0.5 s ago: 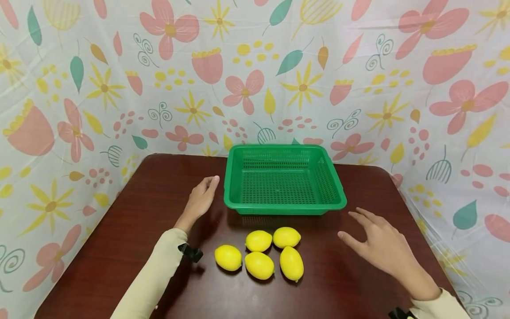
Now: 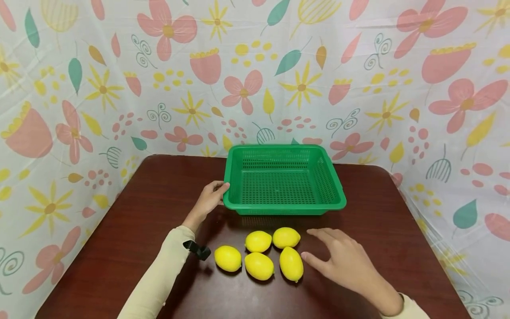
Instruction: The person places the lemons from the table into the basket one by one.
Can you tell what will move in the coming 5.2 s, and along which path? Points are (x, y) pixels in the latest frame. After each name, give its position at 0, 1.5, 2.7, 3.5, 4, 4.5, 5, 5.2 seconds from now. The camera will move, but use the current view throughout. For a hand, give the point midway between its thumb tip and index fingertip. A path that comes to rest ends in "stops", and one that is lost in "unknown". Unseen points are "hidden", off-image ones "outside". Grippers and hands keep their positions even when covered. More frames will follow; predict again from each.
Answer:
yellow lemon: (291, 264) (294, 256) (302, 166) (297, 170) stops
right hand: (313, 243) (299, 254) (308, 166) (304, 169) (302, 171) (301, 169) (300, 160) (297, 177)

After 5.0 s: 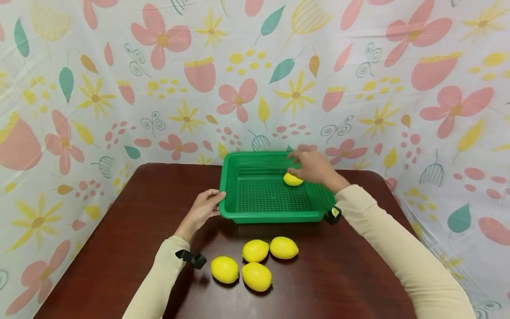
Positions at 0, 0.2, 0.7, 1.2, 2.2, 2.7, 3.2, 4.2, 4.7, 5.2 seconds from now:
yellow lemon: (284, 248) (284, 248) (284, 248) (284, 248) (283, 247) (287, 246) (289, 223) (277, 175) (273, 171) (272, 177)
right hand: (295, 166) (293, 184) (291, 231) (288, 243) (287, 248) (289, 247) (291, 224) (280, 175) (277, 172) (276, 177)

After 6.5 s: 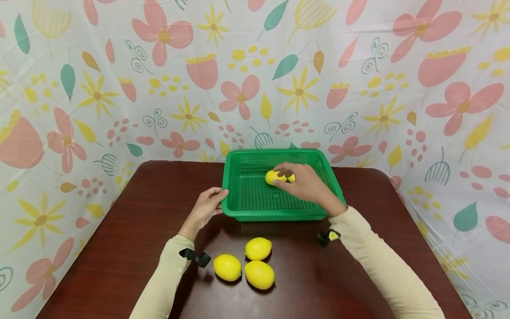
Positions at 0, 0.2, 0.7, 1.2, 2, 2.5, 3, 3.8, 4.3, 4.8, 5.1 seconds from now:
yellow lemon: (259, 275) (259, 275) (259, 275) (259, 275) (259, 274) (264, 274) (277, 245) (293, 186) stops
right hand: (281, 177) (280, 197) (268, 247) (262, 270) (262, 274) (266, 276) (279, 247) (297, 186) stops

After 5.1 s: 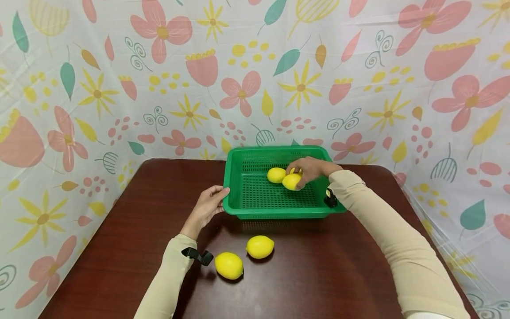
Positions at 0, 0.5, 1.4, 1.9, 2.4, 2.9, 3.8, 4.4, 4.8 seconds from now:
yellow lemon: (260, 246) (260, 246) (260, 246) (260, 246) (260, 246) (259, 246) (260, 250) (267, 239) (269, 211)
right hand: (298, 182) (297, 186) (295, 180) (282, 216) (269, 244) (262, 246) (263, 252) (269, 242) (271, 213)

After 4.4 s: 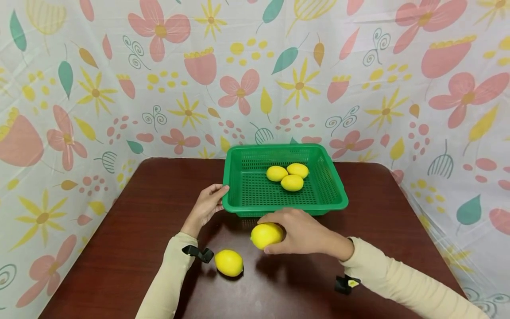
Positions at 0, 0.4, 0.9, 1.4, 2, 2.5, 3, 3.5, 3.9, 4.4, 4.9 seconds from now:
yellow lemon: (267, 236) (269, 208) (264, 179) (256, 169) (254, 172) stops
right hand: (268, 239) (271, 211) (268, 179) (262, 168) (259, 171) (257, 167) (256, 167) (251, 230) (239, 258) (233, 266) (233, 265)

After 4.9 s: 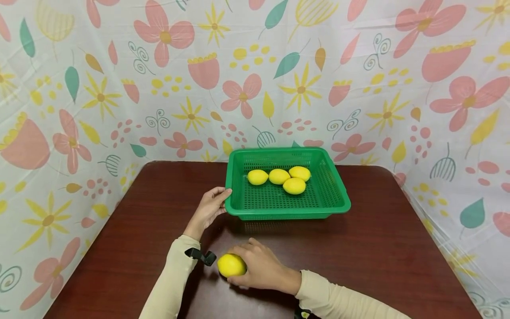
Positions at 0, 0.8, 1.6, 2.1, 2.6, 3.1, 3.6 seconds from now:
yellow lemon: (232, 266) (252, 239) (267, 194) (269, 182) (267, 184) (267, 188) (268, 191)
right hand: (236, 268) (255, 240) (273, 194) (275, 180) (273, 182) (273, 187) (273, 188)

